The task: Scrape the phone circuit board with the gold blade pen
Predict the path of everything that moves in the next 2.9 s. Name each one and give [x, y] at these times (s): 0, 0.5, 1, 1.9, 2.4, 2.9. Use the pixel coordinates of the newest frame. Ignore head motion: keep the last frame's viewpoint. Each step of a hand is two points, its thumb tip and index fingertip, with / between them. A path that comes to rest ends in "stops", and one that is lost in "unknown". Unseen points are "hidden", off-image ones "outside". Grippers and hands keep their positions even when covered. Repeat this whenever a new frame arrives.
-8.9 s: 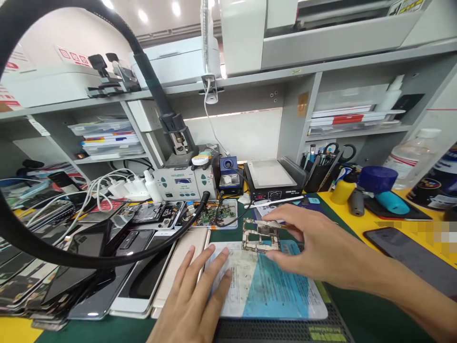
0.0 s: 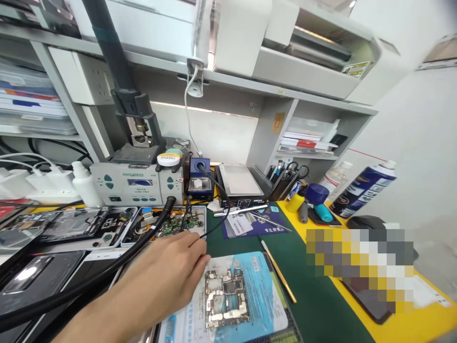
phone circuit board: [226, 296] [226, 296] [225, 299] [231, 293] [222, 237] [210, 249]
gold blade pen: [278, 270] [280, 266] [295, 257] [292, 248] [297, 254] [300, 251]
left hand: [204, 252]/[198, 268] [208, 258]/[207, 273] [208, 329]/[223, 277] [216, 318]/[227, 266] [209, 225]/[221, 243] [193, 244]/[213, 265]

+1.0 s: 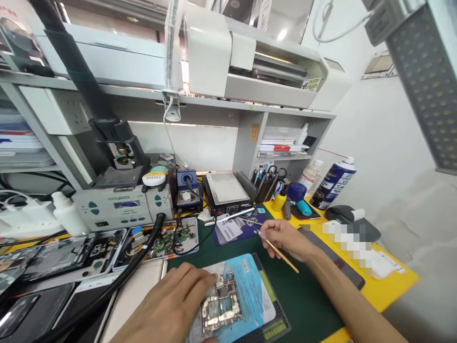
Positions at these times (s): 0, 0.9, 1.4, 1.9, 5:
phone circuit board: [221, 303] [225, 296] [210, 247] [198, 261] [213, 283]
gold blade pen: [279, 253] [277, 245] [280, 251] [276, 248] [249, 304]
left hand: [207, 334]/[218, 283] [212, 321]/[219, 272] [198, 238]/[211, 252] [182, 259]/[204, 274] [211, 287]/[213, 292]
right hand: [255, 232]/[253, 233] [258, 218]/[252, 217] [259, 222]/[253, 223] [244, 222]/[238, 223] [223, 269]/[226, 264]

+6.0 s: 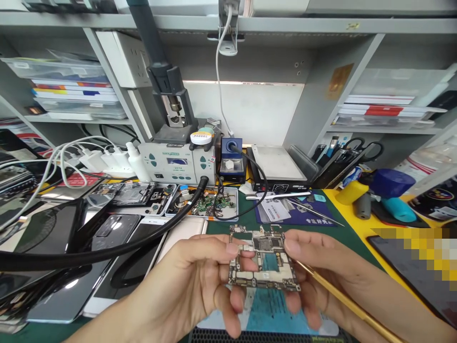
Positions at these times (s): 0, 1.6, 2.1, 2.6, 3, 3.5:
phone circuit board: [263, 258] hidden [254, 227] [259, 239] [265, 259] [263, 261]
gold blade pen: [343, 299] hidden [352, 254] [340, 191] [349, 199] [345, 282]
left hand: [246, 250]/[254, 261] [239, 278]/[261, 245] [249, 238]/[244, 258] [252, 248]/[247, 261] [250, 269]/[231, 288] [249, 276]/[236, 276]

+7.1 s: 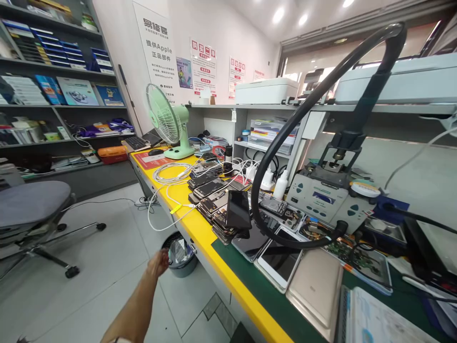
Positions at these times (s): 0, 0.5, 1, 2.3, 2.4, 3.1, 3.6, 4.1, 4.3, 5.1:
left hand: [170, 246]/[170, 249] [170, 225]/[169, 228] unknown

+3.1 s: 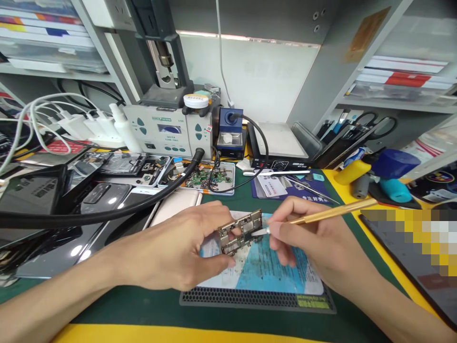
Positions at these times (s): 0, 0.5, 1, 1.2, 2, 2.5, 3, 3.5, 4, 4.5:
phone circuit board: [241, 232] [242, 232] [257, 286] [258, 289] [244, 236] [245, 240] [247, 243] [245, 245] stops
gold blade pen: [318, 216] [319, 219] [351, 235] [351, 239] [323, 228] [314, 245] [319, 253] [319, 261] stops
left hand: [228, 255]/[222, 253] [227, 250]/[222, 256] [235, 265]/[245, 270] [231, 267]/[251, 273] [241, 245]/[237, 267] [235, 246]/[229, 268] [238, 244]/[232, 265] [237, 247]/[239, 265] stops
right hand: [262, 234]/[277, 233] [263, 237]/[279, 236] [300, 275]/[320, 273] [302, 274]/[315, 274] [280, 222]/[290, 239] [264, 241]/[270, 261] [268, 244]/[270, 265] [265, 246]/[265, 267] [266, 244]/[270, 270] [261, 250]/[266, 272]

